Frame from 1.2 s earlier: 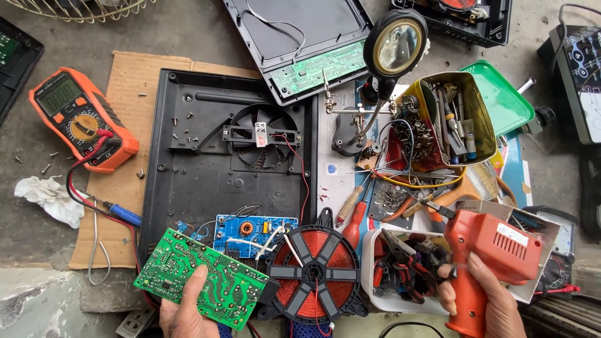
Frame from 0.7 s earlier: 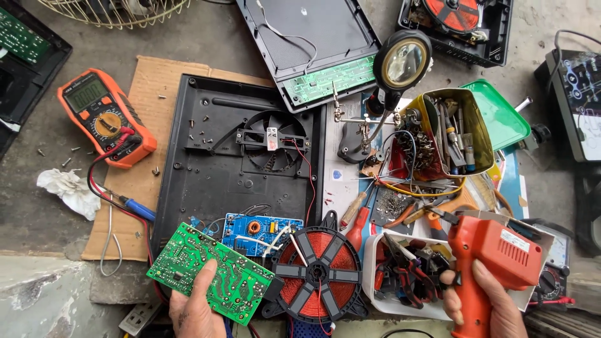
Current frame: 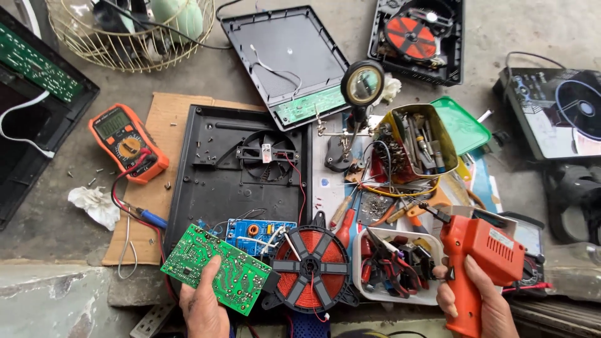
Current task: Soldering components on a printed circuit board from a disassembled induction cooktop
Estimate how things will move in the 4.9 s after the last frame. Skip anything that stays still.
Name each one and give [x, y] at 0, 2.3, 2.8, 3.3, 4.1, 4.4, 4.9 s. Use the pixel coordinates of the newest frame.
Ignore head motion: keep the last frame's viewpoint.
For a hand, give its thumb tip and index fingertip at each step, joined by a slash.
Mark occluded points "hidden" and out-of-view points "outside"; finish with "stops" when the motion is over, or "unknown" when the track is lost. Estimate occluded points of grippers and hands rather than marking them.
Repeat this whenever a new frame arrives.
orange soldering gun: [477, 255] [443, 237] [439, 235] [439, 235] [443, 230] [441, 227] [437, 225]
right hand: [467, 258]/[446, 252] [421, 248]/[420, 264] [419, 246]/[420, 251] [419, 245]/[421, 246] [418, 237]/[419, 250] [416, 234]/[418, 248] [413, 234]/[416, 241]

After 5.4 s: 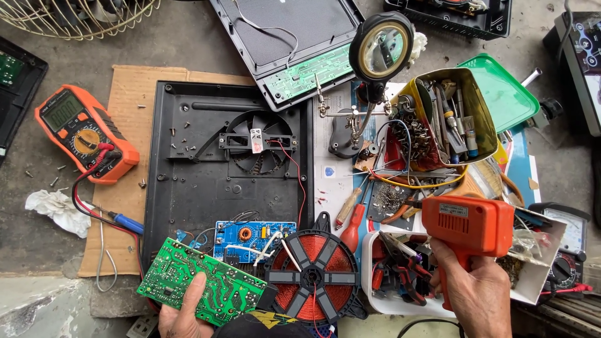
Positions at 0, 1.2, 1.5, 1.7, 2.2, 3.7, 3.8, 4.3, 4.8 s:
green printed circuit board: [202, 283] [204, 281] [204, 280] [204, 283] [204, 291] [193, 297] stops
orange soldering gun: [467, 232] [457, 230] [466, 238] [488, 267] [336, 305] [267, 284] [264, 285] [265, 285] [265, 293]
left hand: [201, 277]/[182, 265] [203, 279]/[179, 267] [201, 273]/[179, 261] [201, 275]/[186, 271] [191, 290]/[182, 271] [181, 291]/[169, 264] [180, 291]/[168, 264] [180, 291]/[169, 266] [178, 294]/[165, 268]
right hand: [436, 242]/[439, 243] [428, 240]/[431, 240] [435, 246]/[435, 251] [446, 268]/[445, 268] [305, 329]/[304, 334] [244, 321]/[263, 283] [244, 320]/[260, 295] [245, 318]/[260, 296] [244, 324]/[258, 306]

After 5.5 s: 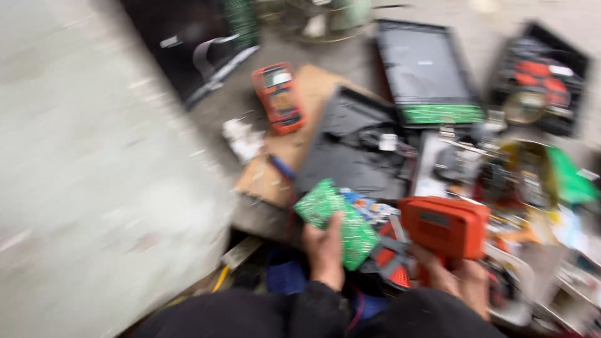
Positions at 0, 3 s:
left hand: [337, 213]/[330, 206] [344, 213]/[307, 222]
right hand: [408, 250]/[408, 248] [569, 269]/[562, 229]

